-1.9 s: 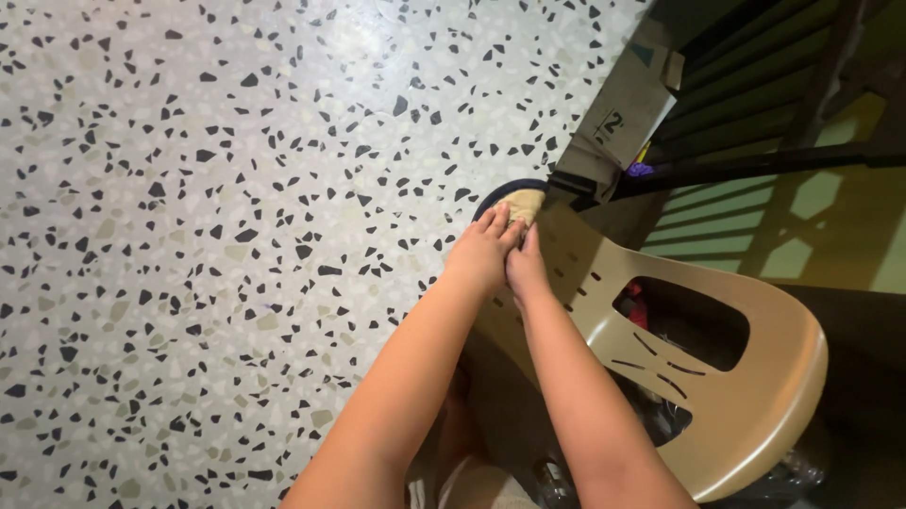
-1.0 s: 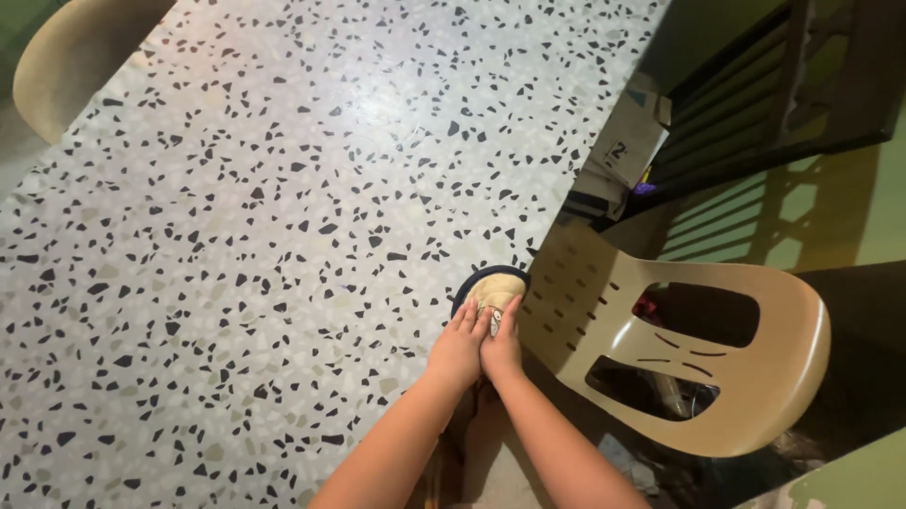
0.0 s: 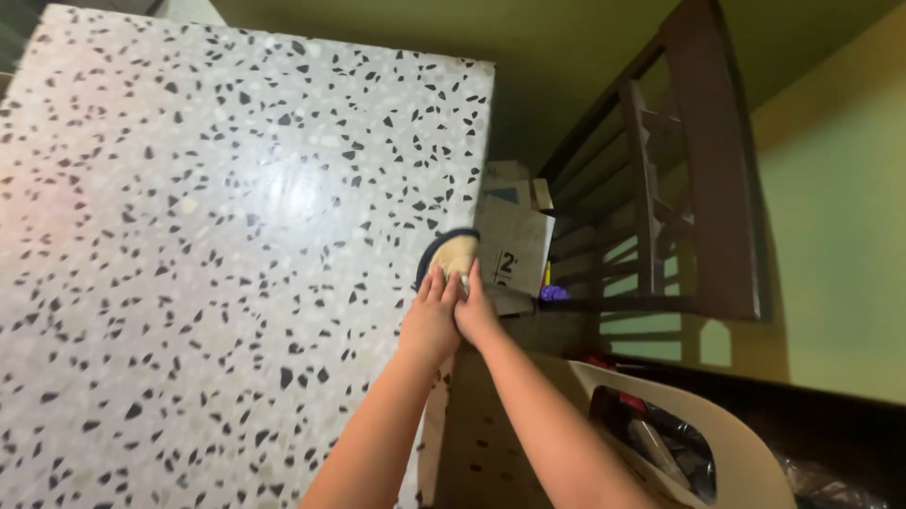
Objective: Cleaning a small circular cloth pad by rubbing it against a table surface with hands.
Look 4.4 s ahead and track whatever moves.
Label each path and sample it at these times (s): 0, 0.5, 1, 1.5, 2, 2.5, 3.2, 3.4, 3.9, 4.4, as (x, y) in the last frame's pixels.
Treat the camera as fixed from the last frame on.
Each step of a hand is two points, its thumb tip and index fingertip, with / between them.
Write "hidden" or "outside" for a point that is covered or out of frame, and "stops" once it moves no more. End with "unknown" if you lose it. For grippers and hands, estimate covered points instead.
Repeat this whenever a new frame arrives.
round beige cloth pad with navy trim: (453, 266) (480, 222) (509, 196) (497, 197) (468, 229) (432, 286) (400, 389) (393, 393) (368, 342) (364, 284)
left hand: (450, 318)/(453, 272) (477, 269)/(482, 227) (500, 239)/(506, 200) (493, 234)/(495, 206) (466, 269)/(464, 236) (430, 333)/(423, 300) (415, 454)/(392, 415) (411, 452)/(385, 413) (390, 392)/(363, 355) (377, 331)/(359, 293)
right hand: (452, 291)/(478, 258) (475, 237)/(505, 221) (502, 214)/(536, 201) (493, 212)/(520, 197) (466, 246)/(490, 224) (427, 302)/(443, 269) (400, 418)/(399, 375) (396, 419)/(392, 379) (373, 363)/(364, 330) (365, 301)/(363, 271)

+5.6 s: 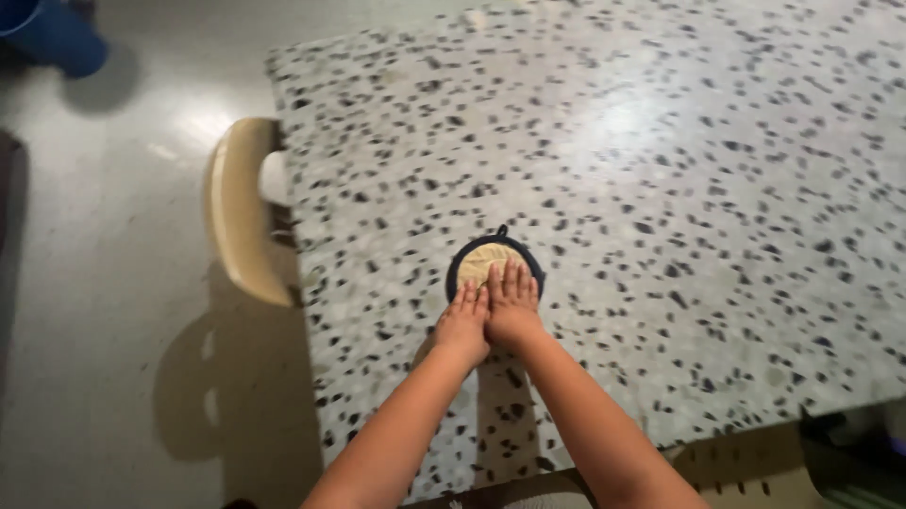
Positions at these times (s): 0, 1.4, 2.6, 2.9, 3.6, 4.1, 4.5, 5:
round beige cloth pad with navy trim: (494, 277) (404, 368) (349, 327) (424, 392) (430, 304) (398, 219) (393, 223) (405, 310)
left hand: (482, 334)/(482, 288) (437, 440)/(404, 393) (345, 403)/(338, 345) (407, 475)/(410, 410) (398, 355)/(412, 314) (365, 247)/(384, 223) (359, 254)/(381, 231) (369, 352)/(390, 319)
right hand: (482, 297)/(497, 263) (415, 407)/(403, 361) (346, 362)/(352, 317) (412, 433)/(427, 388) (409, 336)/(431, 299) (376, 242)/(401, 210) (373, 250)/(397, 217) (386, 339)/(411, 305)

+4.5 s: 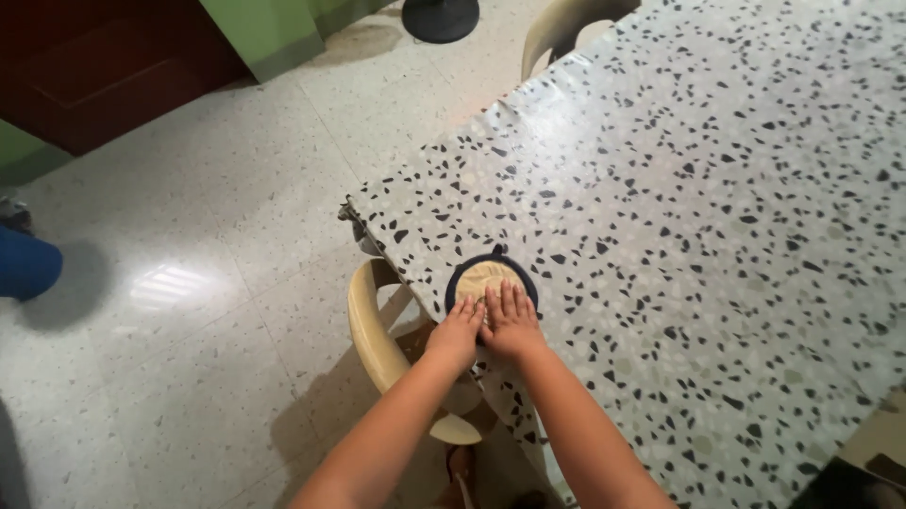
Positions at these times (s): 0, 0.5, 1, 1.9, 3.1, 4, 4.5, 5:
round beige cloth pad with navy trim: (490, 294) (536, 374) (546, 368) (469, 231) (467, 324) (473, 199) (444, 212) (381, 262)
left hand: (468, 335)/(478, 306) (522, 429)/(525, 388) (528, 420)/(533, 385) (452, 271)/(458, 245) (442, 368)/(456, 336) (435, 223)/(459, 203) (400, 237)/(430, 215) (339, 293)/(366, 272)
right hand: (482, 326)/(491, 287) (528, 409)/(538, 366) (535, 406)/(545, 365) (460, 257)/(467, 225) (453, 360)/(466, 318) (451, 218)/(475, 190) (420, 235)/(448, 207) (353, 289)/(380, 257)

